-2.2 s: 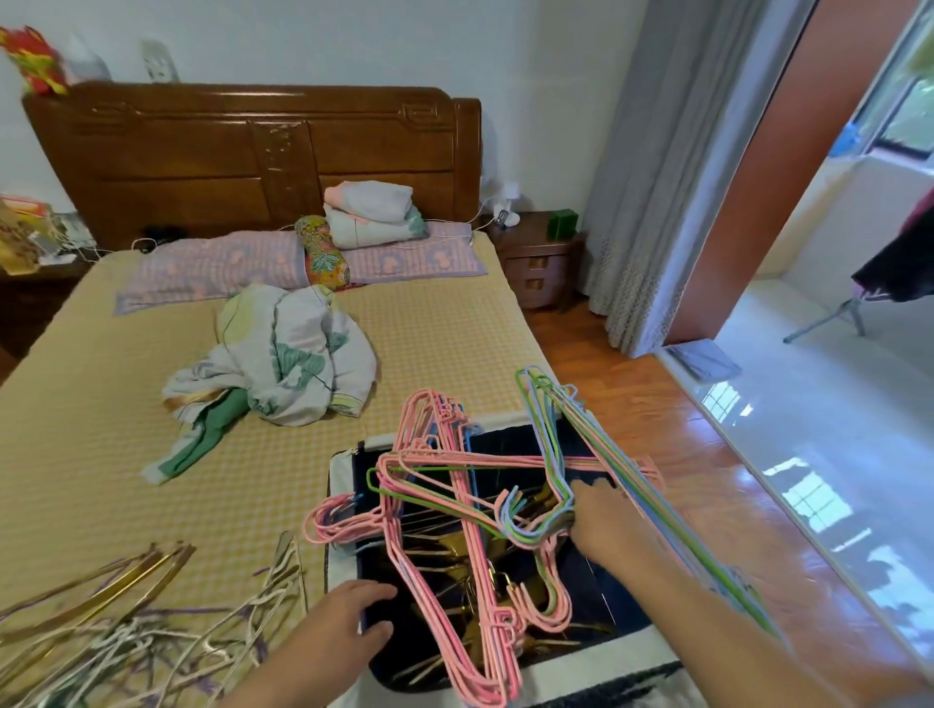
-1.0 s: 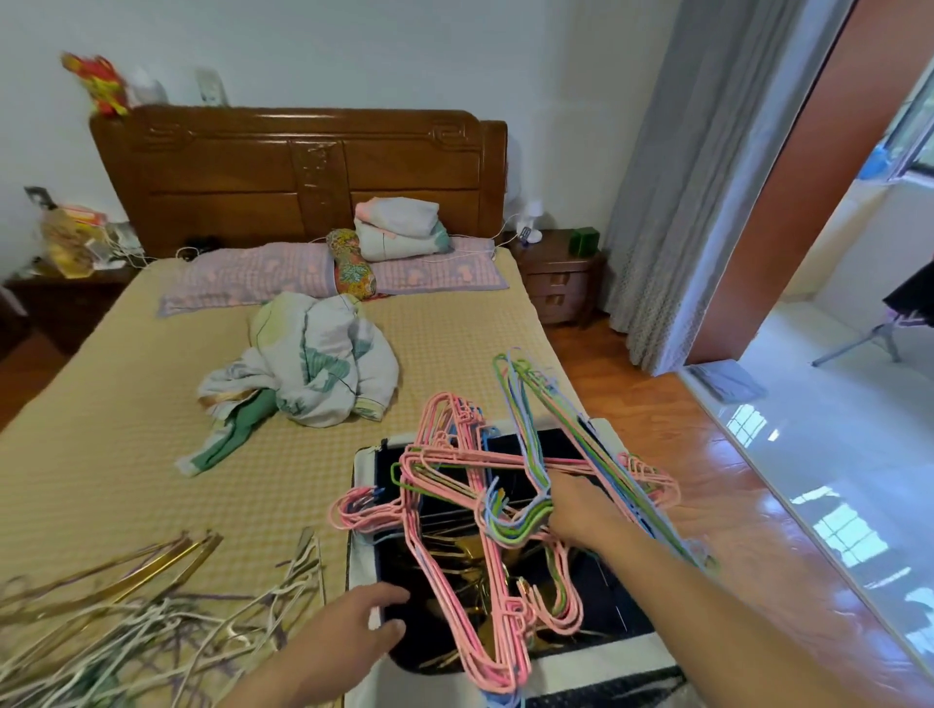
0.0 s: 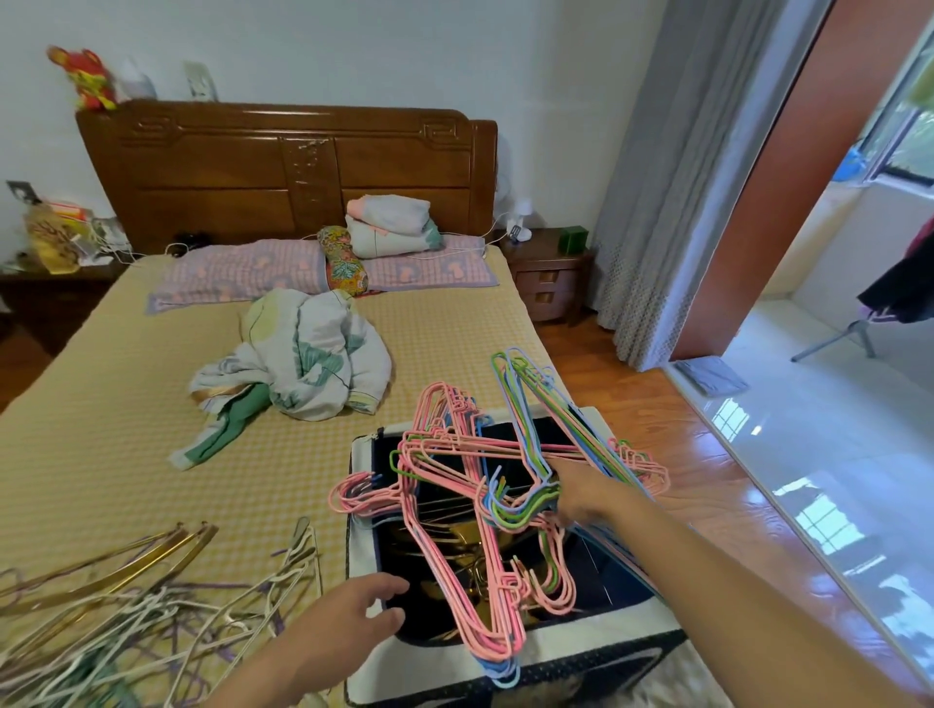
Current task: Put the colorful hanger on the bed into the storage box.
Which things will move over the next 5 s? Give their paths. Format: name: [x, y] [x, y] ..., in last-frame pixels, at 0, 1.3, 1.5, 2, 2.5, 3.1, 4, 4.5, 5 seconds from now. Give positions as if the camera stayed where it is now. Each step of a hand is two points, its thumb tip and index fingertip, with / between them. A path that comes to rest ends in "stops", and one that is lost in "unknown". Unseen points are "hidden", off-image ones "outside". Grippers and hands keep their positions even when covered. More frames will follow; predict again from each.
white hanger with grey-green tips: [25, 662] [25, 662] [25, 662] [25, 662] [25, 662] outside outside outside outside
white hanger with grey-green tips: hidden [80, 685] [80, 685] [80, 685] [80, 685] [80, 685] [87, 687] [61, 659] outside
left hand: [405, 600]/[415, 577] outside outside outside outside outside outside outside outside
right hand: [559, 524]/[545, 473] outside outside outside outside outside [65, 706]/outside [30, 686]/[16, 706] outside

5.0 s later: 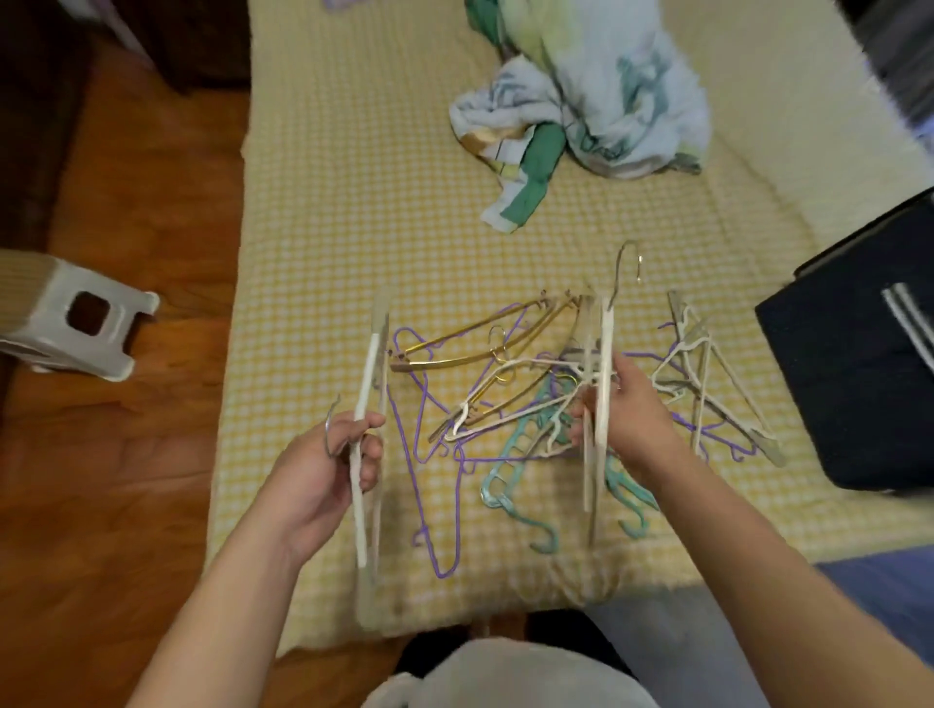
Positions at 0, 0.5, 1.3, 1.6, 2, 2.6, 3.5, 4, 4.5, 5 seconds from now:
white hanger with grey-green tips: [366, 453] [359, 415] [456, 432] [463, 453] [441, 417] [412, 429] [359, 393] [363, 408] [409, 440] [419, 441]
white hanger with grey-green tips: [598, 409] [732, 370] [516, 429] [503, 440] [460, 428] [430, 432] [369, 391] [387, 397] [422, 435] [433, 439]
left hand: [371, 424]/[387, 420] [352, 371]/[379, 369] [450, 362]/[493, 353] [487, 373]/[536, 368] [485, 384]/[518, 375] [442, 447]/[477, 441] [321, 317]/[332, 293] [325, 344]/[328, 325] [416, 383]/[430, 368] [442, 400]/[459, 380]
right hand: [581, 395]/[580, 360] [691, 345]/[698, 409] [491, 351]/[468, 369] [482, 373]/[473, 392] [579, 179]/[540, 221] [582, 219]/[556, 233] [477, 507]/[476, 498] [506, 514]/[515, 497] [420, 456]/[439, 432] [487, 480]/[431, 454]

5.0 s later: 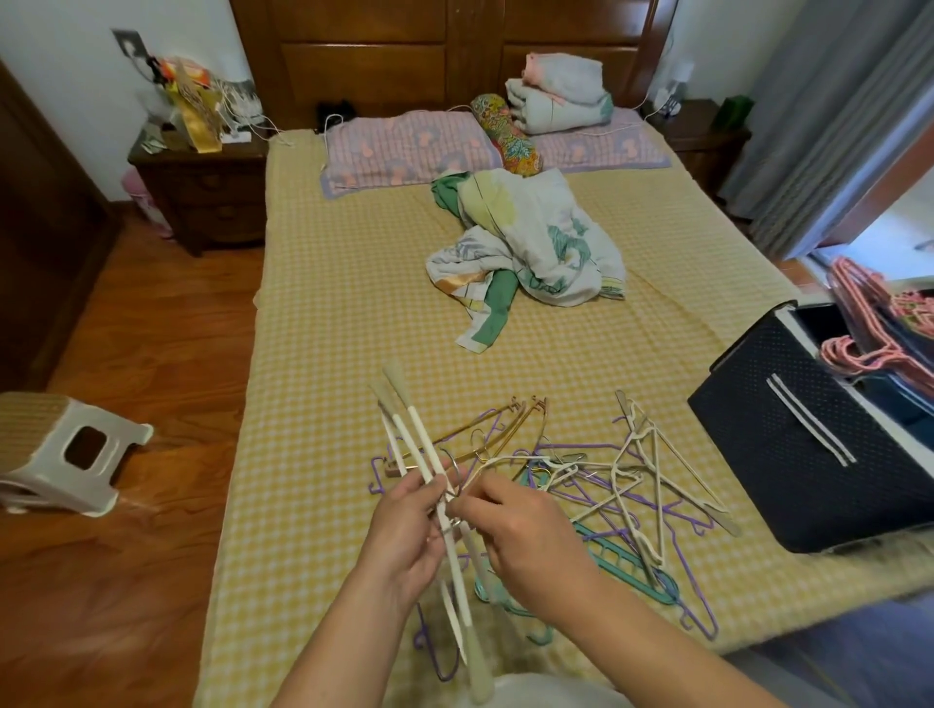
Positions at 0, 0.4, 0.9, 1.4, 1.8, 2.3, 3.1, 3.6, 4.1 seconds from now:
white hanger with grey-green tips: [426, 523] [410, 518] [416, 537] [441, 526] [451, 513] [472, 566] [416, 610] [452, 525] [409, 525]
white hanger with grey-green tips: [441, 511] [429, 503] [439, 529] [458, 515] [468, 505] [485, 558] [425, 605] [463, 522] [421, 522]
white hanger with grey-green tips: [583, 498] [583, 498] [583, 498] [583, 498] [583, 498] [583, 498] [590, 487] [661, 534] [648, 559]
left hand: [445, 480]/[456, 466] [436, 476]/[445, 464] [437, 483]/[453, 479] [465, 491]/[475, 481] [478, 504]/[488, 491] [482, 549]/[498, 550] [410, 575]/[416, 570] [458, 483]/[463, 480] [421, 492]/[431, 489]
right hand: [483, 523]/[444, 510] [454, 530]/[460, 511] [497, 482]/[483, 468] [473, 478]/[448, 499] [473, 479]/[461, 517] [482, 524]/[483, 561] [553, 515]/[560, 518] [686, 560]/[685, 573] [691, 590]/[679, 594]

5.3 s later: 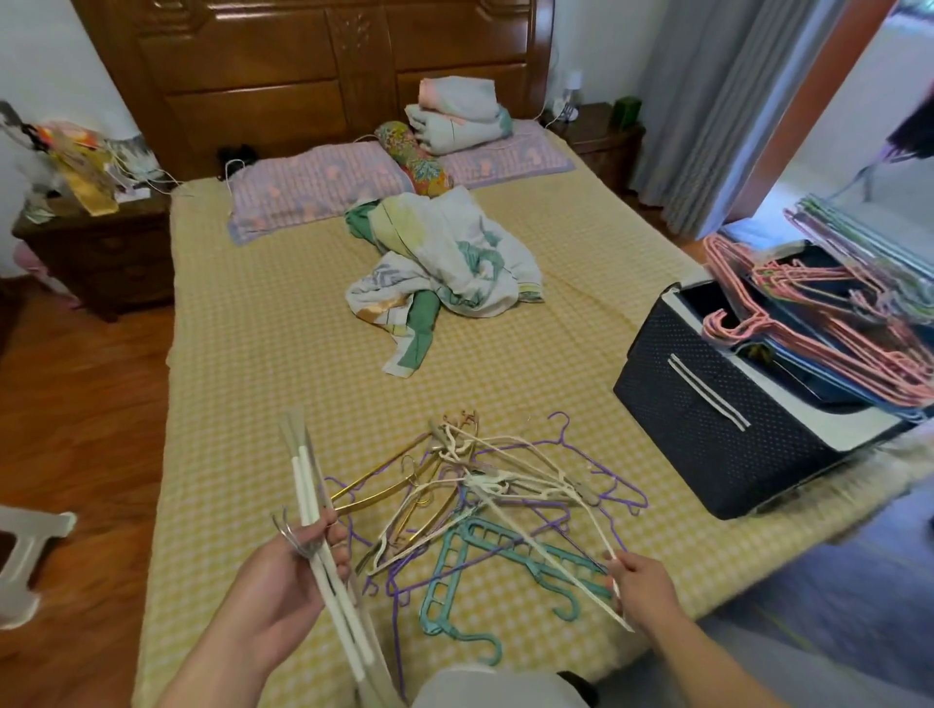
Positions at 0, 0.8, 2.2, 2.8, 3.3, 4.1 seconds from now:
white hanger with grey-green tips: [327, 562] [255, 559] [302, 521] [248, 551] [315, 546] [436, 586]
white hanger with grey-green tips: [340, 556] [273, 556] [317, 518] [261, 540] [323, 537] [441, 576]
white hanger with grey-green tips: [555, 533] [427, 541] [331, 511] [254, 541] [329, 530] [463, 524]
white hanger with grey-green tips: [511, 467] [511, 467] [511, 467] [511, 467] [511, 467] [528, 415]
left hand: [339, 521]/[347, 512] [296, 517]/[313, 512] [341, 542]/[358, 524] [238, 481]/[244, 473] [298, 496]/[303, 482] [391, 553]/[403, 539]
right hand: [613, 570]/[600, 568] [454, 423]/[445, 417] [381, 371]/[378, 391] [369, 541]/[367, 561] [437, 580]/[437, 571] [560, 494]/[556, 494]

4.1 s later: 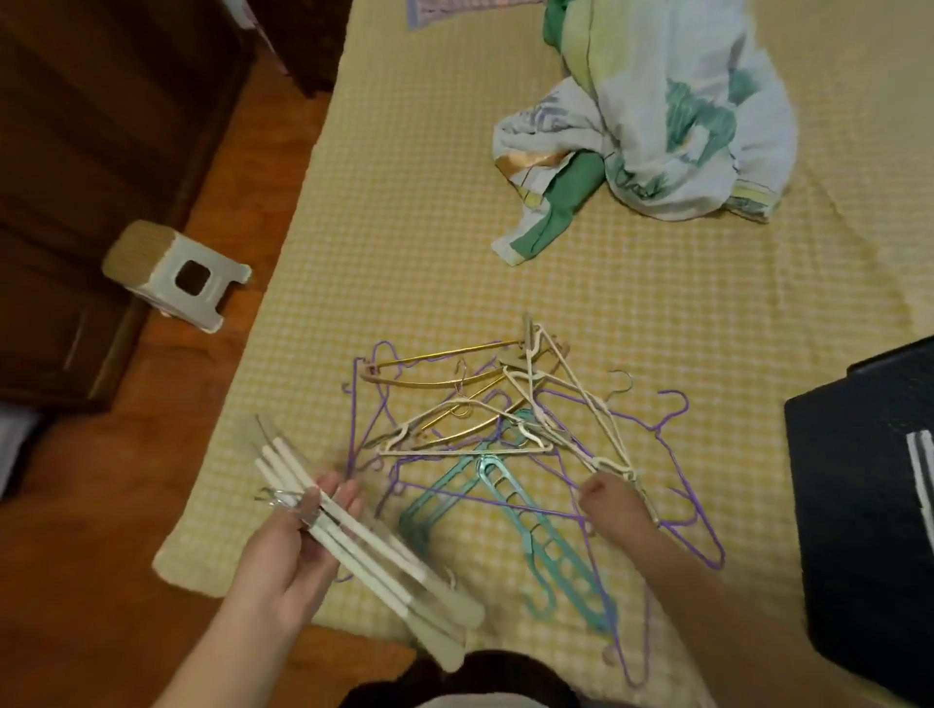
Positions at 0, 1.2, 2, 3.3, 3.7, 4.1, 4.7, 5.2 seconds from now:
white hanger with grey-green tips: [347, 552] [167, 513] [103, 547] [153, 547] [216, 533] [314, 534] [359, 532] [355, 564]
white hanger with grey-green tips: [359, 543] [179, 517] [118, 553] [167, 548] [228, 530] [326, 531] [369, 523] [366, 554]
white hanger with grey-green tips: [374, 528] [193, 522] [131, 558] [180, 549] [241, 528] [339, 527] [381, 515] [377, 545]
white hanger with grey-green tips: [581, 409] [491, 500] [219, 527] [286, 496] [302, 499] [375, 511] [395, 506] [390, 535]
left hand: [321, 493]/[342, 484] [196, 500]/[243, 469] [131, 566]/[202, 527] [165, 464]/[199, 466] [240, 455]/[248, 452] [325, 476]/[353, 458] [358, 465]/[357, 456] [345, 510]/[360, 493]
right hand: [584, 509]/[576, 509] [543, 496]/[512, 493] outside [172, 501]/[168, 542] [302, 671]/[293, 631] [411, 667]/[401, 638] [642, 485]/[646, 474] [619, 468]/[619, 468]

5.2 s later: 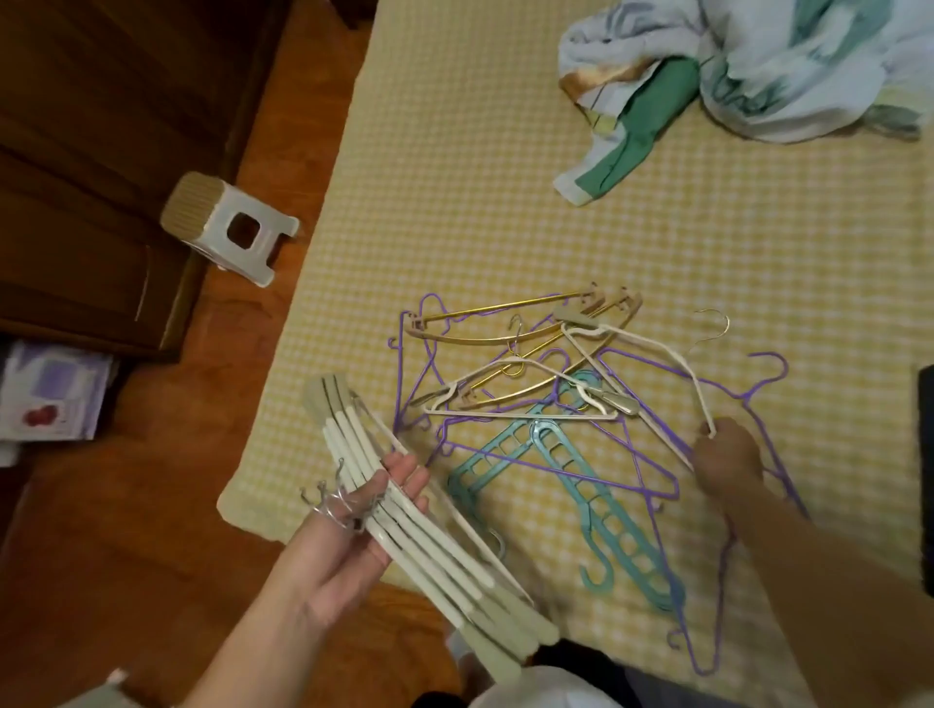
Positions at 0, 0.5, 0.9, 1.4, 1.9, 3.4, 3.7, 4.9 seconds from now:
white hanger with grey-green tips: [404, 537] [334, 529] [210, 507] [156, 520] [201, 514] [130, 631] [223, 560] [286, 574]
white hanger with grey-green tips: [416, 527] [347, 523] [224, 506] [169, 518] [213, 511] [143, 643] [233, 566] [297, 566]
white hanger with grey-green tips: [428, 518] [360, 516] [239, 505] [181, 515] [225, 507] [156, 654] [244, 573] [308, 558]
white hanger with grey-green tips: [442, 508] [375, 511] [254, 505] [192, 512] [238, 504] [166, 664] [253, 579] [318, 551]
white hanger with grey-green tips: [647, 387] [668, 392] [291, 418] [253, 490] [277, 492] [264, 610] [294, 564] [341, 545]
white hanger with grey-green tips: [521, 391] [521, 391] [521, 391] [521, 391] [521, 391] [521, 391] [521, 391] [493, 407]
left hand: [393, 478]/[410, 460] [339, 454]/[355, 441] [212, 423]/[241, 405] [172, 422]/[184, 439] [192, 424]/[228, 406] outside/[205, 672] [244, 624]/[281, 580] [297, 520]/[308, 514]
right hand: [706, 443]/[705, 443] [674, 490]/[662, 495] [331, 573]/[265, 576] [282, 581]/[269, 564] [349, 685]/outside [405, 505]/[383, 474] [511, 551]/[502, 539] [579, 425]/[584, 426]

